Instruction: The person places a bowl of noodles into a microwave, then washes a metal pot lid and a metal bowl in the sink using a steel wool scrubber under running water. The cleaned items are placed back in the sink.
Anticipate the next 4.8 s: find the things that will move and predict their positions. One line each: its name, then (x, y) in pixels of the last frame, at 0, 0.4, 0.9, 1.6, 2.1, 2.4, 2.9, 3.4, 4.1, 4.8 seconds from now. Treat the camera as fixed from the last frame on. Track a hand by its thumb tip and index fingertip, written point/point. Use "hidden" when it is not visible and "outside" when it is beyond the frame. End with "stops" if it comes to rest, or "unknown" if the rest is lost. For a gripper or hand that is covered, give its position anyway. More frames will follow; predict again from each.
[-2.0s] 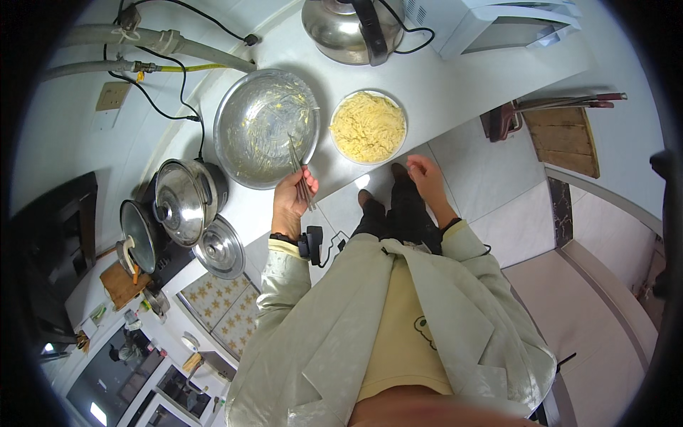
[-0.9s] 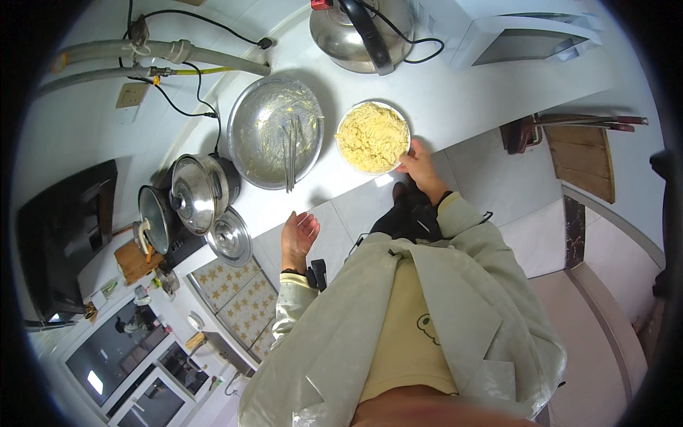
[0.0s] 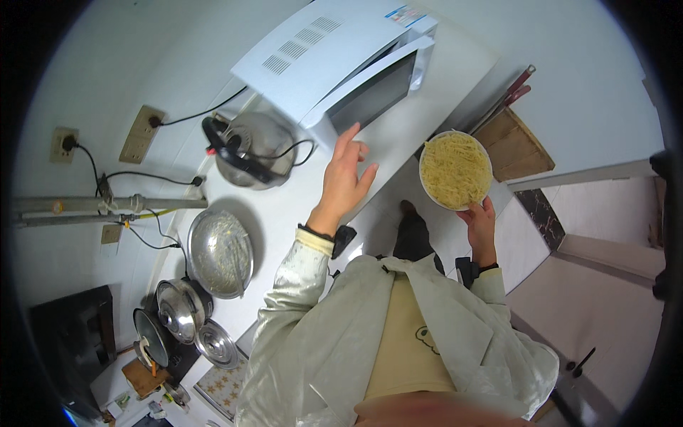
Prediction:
white bowl of noodles: (456, 170) (496, 128) (462, 100) (350, 97) (343, 102) (357, 83) (357, 83) hidden hidden hidden
microwave door: (371, 94) (381, 87) (398, 141) (392, 161) (389, 158) (389, 152) (380, 97) (373, 87) (365, 97) (365, 97)
left hand: (374, 169)/(364, 155) (392, 100)/(382, 90) (405, 160)/(402, 150) (397, 189)/(396, 173) (396, 186)/(396, 173) (395, 173)/(397, 157) (387, 117)/(381, 97) (360, 122)/(351, 102) (290, 144)/(288, 140) (221, 152)/(203, 148)
right hand: (471, 201)/(473, 190) (509, 159)/(508, 151) (481, 123)/(477, 116) (362, 95)/(359, 93) (351, 96)/(347, 93) (386, 88)/(376, 86) (445, 75)/(449, 45) (418, 53)/(424, 32) (443, 61)/(445, 57) (438, 86)/(439, 89)

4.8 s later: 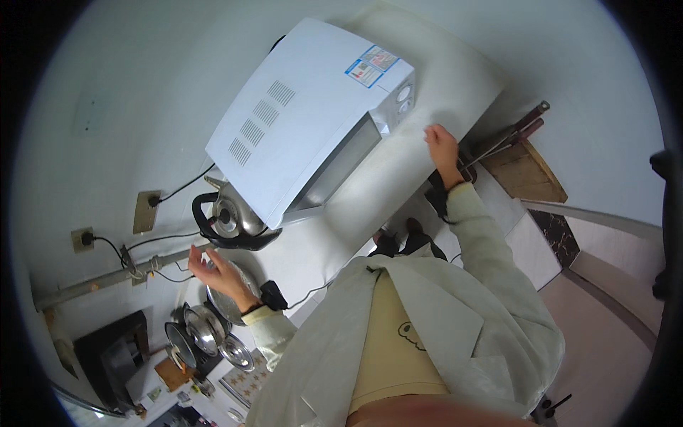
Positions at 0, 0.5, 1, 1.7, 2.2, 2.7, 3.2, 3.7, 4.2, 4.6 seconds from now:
large metal mixing bowl: (232, 296) (232, 296) (232, 296) (232, 296) (232, 296) (232, 296) (232, 296) (231, 294) (247, 344) (264, 396)
left hand: (208, 250)/(194, 247) (220, 286)/(209, 284) (228, 273)/(217, 271) (239, 269)/(228, 265) (277, 289)/(270, 286) (294, 342)/(288, 339) (300, 367)/(295, 363) (288, 374)/(284, 371) (278, 376)/(280, 368) (284, 401)/(286, 393)
right hand: (428, 129)/(430, 131) (400, 108)/(406, 109) (399, 103)/(395, 112) (400, 106)/(391, 114) (411, 178)/(409, 179) (320, 274)/(317, 273) (271, 285)/(272, 282) (268, 279)/(271, 279) (289, 322)/(290, 323) (285, 375)/(286, 375)

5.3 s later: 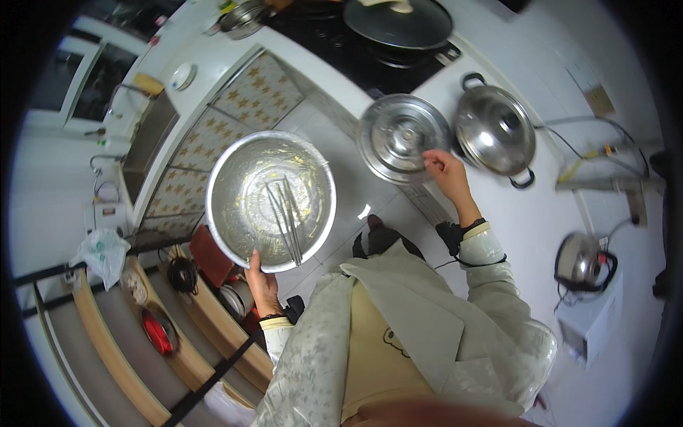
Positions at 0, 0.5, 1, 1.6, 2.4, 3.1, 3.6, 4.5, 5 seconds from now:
large metal mixing bowl: (270, 201) (238, 199) (183, 193) (147, 175) (158, 162) (169, 168) (171, 173) (150, 167) (150, 167)
flat steel lid: (404, 139) (406, 137) (359, 120) (189, 117) (158, 135) (177, 138) (179, 140) (168, 130) (168, 130)
left hand: (256, 250)/(255, 242) (230, 246)/(234, 241) (180, 231)/(184, 229) (146, 201)/(149, 201) (155, 180)/(157, 181) (162, 184)/(167, 184) (163, 191)/(166, 191) (175, 116)/(178, 115) (241, 65)/(245, 65)
right hand: (427, 163)/(427, 152) (410, 137)/(416, 127) (364, 112)/(372, 107) (190, 108)/(194, 101) (156, 132)/(161, 124) (177, 137)/(180, 132) (180, 141)/(183, 139) (274, 122)/(279, 120) (374, 150)/(379, 154)

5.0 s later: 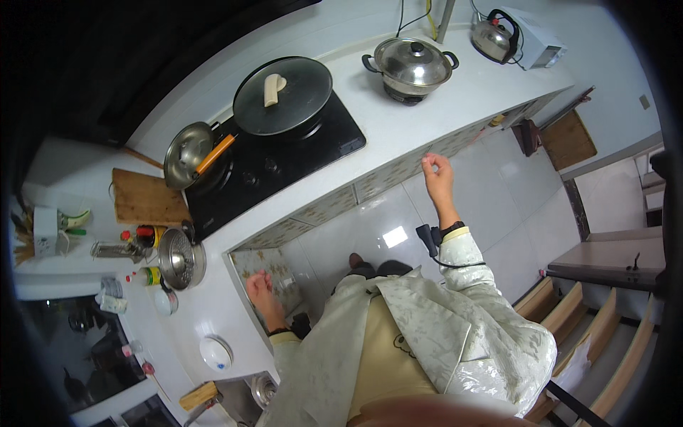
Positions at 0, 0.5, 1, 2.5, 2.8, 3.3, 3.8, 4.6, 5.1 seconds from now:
domed pot lid with black knob: (412, 63) (412, 63) (410, 67) (307, 395) outside outside outside stops
left hand: (258, 277)/(261, 273) (279, 233)/(282, 232) (314, 218)/(313, 218) outside/(323, 423) outside outside (275, 426)/outside stops
right hand: (423, 162)/(426, 159) (445, 95)/(442, 98) (438, 92)/(439, 95) (308, 357)/(311, 357) (294, 395)/(296, 393) (278, 408)/(280, 406) (227, 400)/(220, 400) stops

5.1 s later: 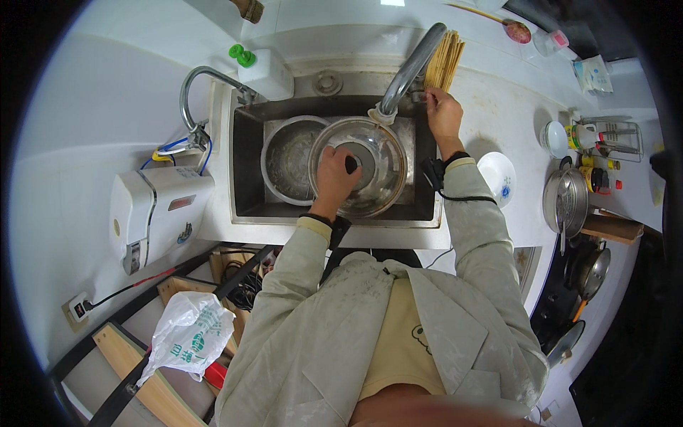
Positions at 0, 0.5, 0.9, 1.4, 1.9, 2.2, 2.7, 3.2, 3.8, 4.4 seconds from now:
flat steel lid: (358, 120) (358, 120) (358, 120) (358, 120) (358, 120) (358, 120) (358, 120) (364, 122) (319, 139) (332, 138)
domed pot lid with black knob: (357, 168) (359, 162) (341, 149) (365, 164) (360, 164) (374, 160) (378, 163) (382, 161) (309, 157) (329, 152)
left hand: (359, 168)/(351, 156) (359, 168)/(350, 156) (340, 156)/(327, 146) (373, 174)/(366, 160) (373, 179)/(370, 166) (354, 179)/(353, 176) (347, 179)/(340, 177) (353, 167)/(350, 164) (261, 195)/(259, 184) (289, 184)/(287, 174)
right hand: (428, 94)/(429, 90) (400, 154)/(402, 155) (382, 148)/(382, 149) (401, 181)/(404, 174) (390, 172)/(388, 172) (375, 167)/(376, 170) (398, 178)/(402, 172) (396, 175)/(402, 160) (375, 163)/(368, 157) (383, 166)/(388, 159)

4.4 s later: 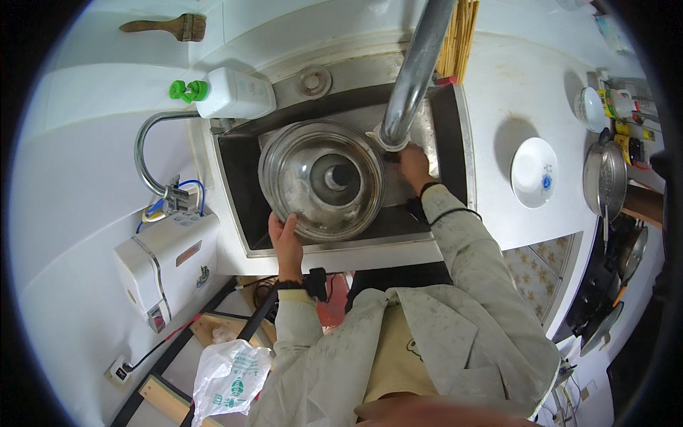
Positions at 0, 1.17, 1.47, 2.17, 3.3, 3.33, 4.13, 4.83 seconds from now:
flat steel lid: (321, 175) (345, 172) stops
domed pot lid with black knob: (326, 183) (386, 168) (386, 168) (386, 168) (386, 168) (392, 170) (373, 169) (373, 186)
steel wool scrubber: (394, 157) (262, 111) (237, 100) (234, 94) (402, 199) (413, 194) (383, 156) (377, 150)
left hand: (292, 216)/(288, 204) (236, 160)/(225, 143) (191, 113)/(180, 86) (197, 110)/(189, 88) (339, 180)/(337, 167) (365, 191)/(363, 177) (368, 163)/(370, 162) (332, 168)/(338, 178)
right hand: (397, 163)/(402, 154) (269, 104)/(264, 89) (244, 94)/(237, 78) (238, 89)/(233, 72) (406, 190)/(402, 177) (423, 185)/(419, 175) (389, 162)/(381, 144) (366, 144)/(365, 130)

